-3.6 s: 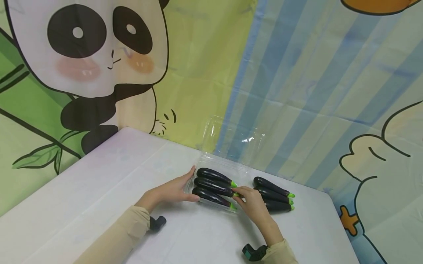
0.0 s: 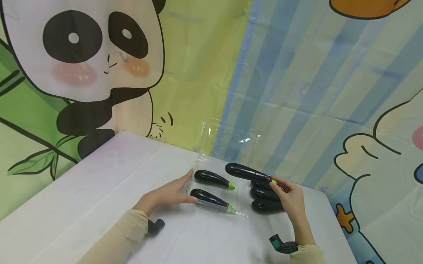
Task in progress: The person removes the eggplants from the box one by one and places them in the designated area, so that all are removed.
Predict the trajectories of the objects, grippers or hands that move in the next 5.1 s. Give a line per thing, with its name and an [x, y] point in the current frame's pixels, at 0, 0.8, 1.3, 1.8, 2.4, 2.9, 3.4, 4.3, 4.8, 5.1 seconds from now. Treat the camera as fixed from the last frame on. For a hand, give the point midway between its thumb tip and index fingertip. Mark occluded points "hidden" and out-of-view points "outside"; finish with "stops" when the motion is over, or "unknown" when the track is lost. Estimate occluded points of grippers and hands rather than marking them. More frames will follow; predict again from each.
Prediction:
dark purple eggplant: [249, 173] [274, 180] [279, 192] [280, 210] [275, 216] [273, 212] [271, 209] [269, 208] [269, 209] [269, 212]
right hand: [270, 181] [297, 186] [301, 195] [297, 211] [292, 217] [290, 216] [289, 215] stops

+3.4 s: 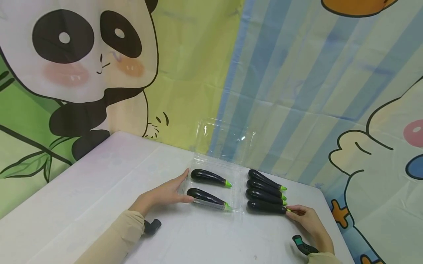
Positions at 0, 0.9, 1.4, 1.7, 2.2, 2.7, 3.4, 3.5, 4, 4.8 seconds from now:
right hand: [285, 212] [283, 212] [283, 211] [283, 212] [285, 214] [285, 215] [284, 216] [284, 217] [283, 217] [283, 202]

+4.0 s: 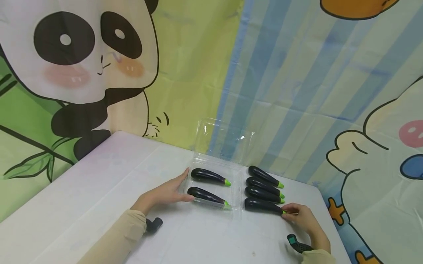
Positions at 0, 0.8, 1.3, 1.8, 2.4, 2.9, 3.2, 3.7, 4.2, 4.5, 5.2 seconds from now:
right hand: [281, 215] [281, 201] [252, 183] [226, 179] [223, 183] [223, 186] [222, 186] [222, 187] [223, 185] [223, 181] [220, 181]

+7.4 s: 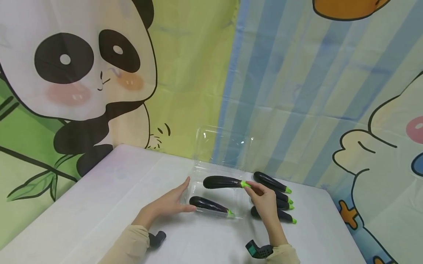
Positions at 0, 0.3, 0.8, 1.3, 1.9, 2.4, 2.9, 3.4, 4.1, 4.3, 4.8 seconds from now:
dark purple eggplant: [224, 183] [235, 177] [255, 176] [272, 185] [279, 206] [278, 218] [274, 222] stops
right hand: [244, 185] [256, 182] [279, 183] [296, 193] [301, 211] [299, 220] [295, 224] [293, 226] [292, 228] stops

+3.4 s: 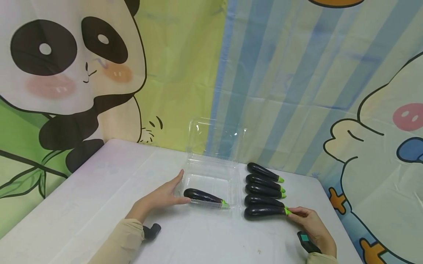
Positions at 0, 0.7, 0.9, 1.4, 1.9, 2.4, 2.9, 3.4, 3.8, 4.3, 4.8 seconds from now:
right hand: [285, 214] [284, 216] [285, 217] [284, 217] [285, 216] [285, 214] [285, 213] [286, 212] [288, 208] [282, 193] [257, 187]

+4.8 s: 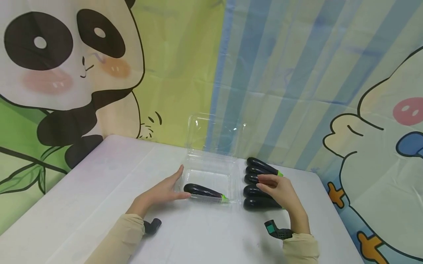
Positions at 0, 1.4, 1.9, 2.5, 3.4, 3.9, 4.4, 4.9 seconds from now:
right hand: [256, 183] [221, 196] [220, 198] [219, 199] [216, 197] [215, 197] [215, 197] [215, 188]

